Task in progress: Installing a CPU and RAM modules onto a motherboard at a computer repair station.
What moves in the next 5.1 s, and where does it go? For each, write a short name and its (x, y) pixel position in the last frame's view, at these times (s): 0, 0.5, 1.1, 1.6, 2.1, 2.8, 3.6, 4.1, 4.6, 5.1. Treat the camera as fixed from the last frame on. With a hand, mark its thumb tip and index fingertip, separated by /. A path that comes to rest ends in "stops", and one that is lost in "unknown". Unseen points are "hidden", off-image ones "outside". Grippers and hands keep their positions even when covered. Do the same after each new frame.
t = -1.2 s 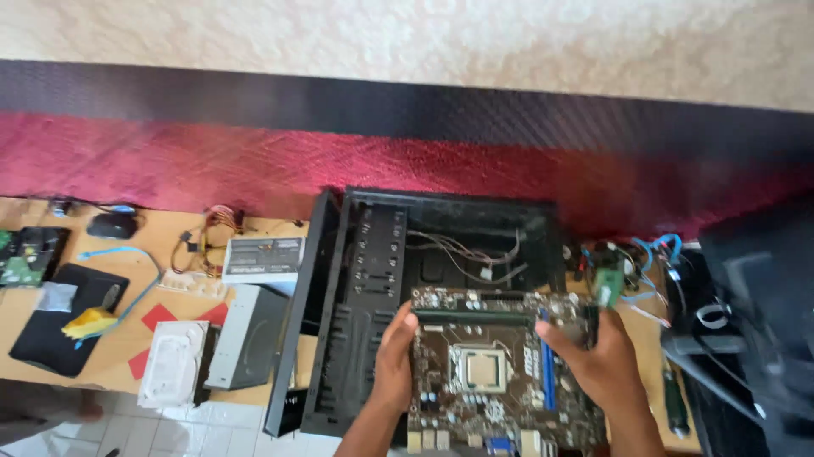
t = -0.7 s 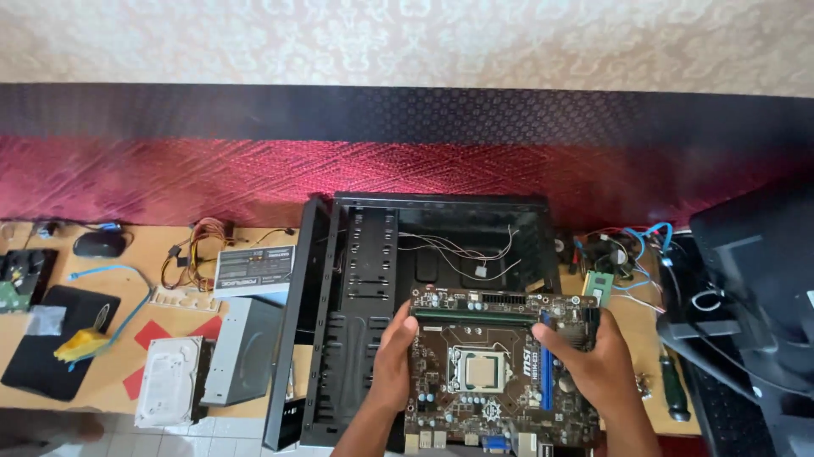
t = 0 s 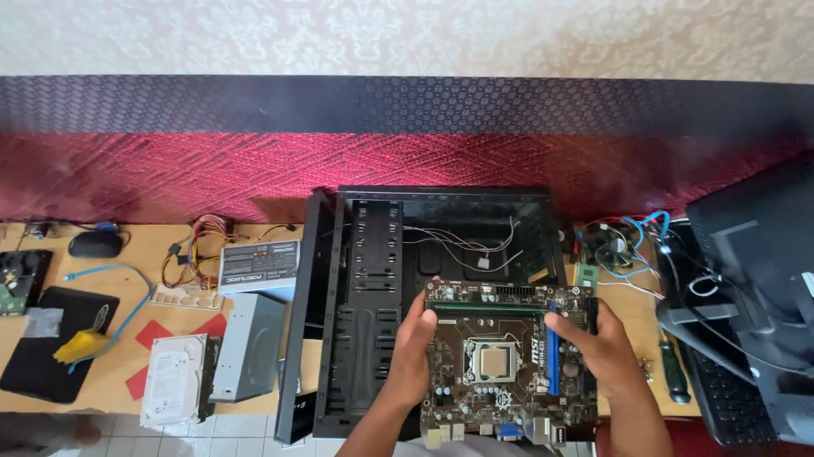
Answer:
brown MSI motherboard: (509, 362) (540, 364) (554, 367) (545, 376) (520, 382) (513, 374) (521, 367) (514, 363) stops
green RAM stick: (585, 281) (603, 279) (601, 272) (594, 281) (591, 299) (618, 285) (555, 228) (609, 263) stops
left hand: (427, 315)/(425, 290) (467, 315)/(460, 287) (460, 332)/(479, 310) (464, 337)/(472, 301) (430, 333)/(438, 327) (415, 313)/(425, 312) (429, 310)/(451, 315) (428, 317)/(418, 309) (422, 321)/(414, 313) (408, 311)/(417, 304)
right hand: (551, 317)/(560, 299) (581, 319)/(582, 304) (587, 313)/(581, 298) (571, 323)/(574, 307) (568, 329)/(568, 317) (633, 302)/(621, 278) (562, 263)/(548, 243) (553, 312)/(579, 280) (554, 312)/(577, 280) (560, 311)/(580, 281)

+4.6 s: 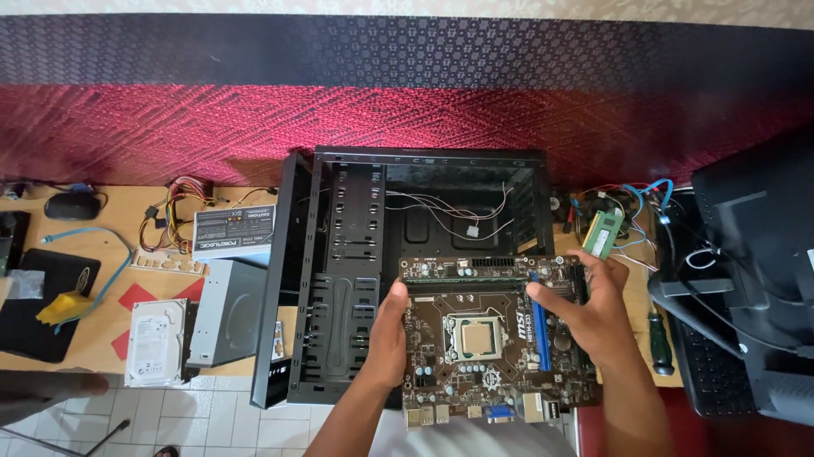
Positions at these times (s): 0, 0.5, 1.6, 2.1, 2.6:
brown MSI motherboard: (495, 339) (491, 336) (512, 353) (510, 351) (506, 348)
green RAM stick: (600, 236) (604, 240) (467, 268) (461, 281) (457, 285)
left hand: (398, 293)/(396, 282) (382, 282)/(398, 274) (402, 280)/(437, 277) stops
right hand: (536, 287)/(566, 253) (543, 286)/(569, 254) (482, 271)/(467, 263) (477, 283)/(463, 278) (472, 288)/(462, 281)

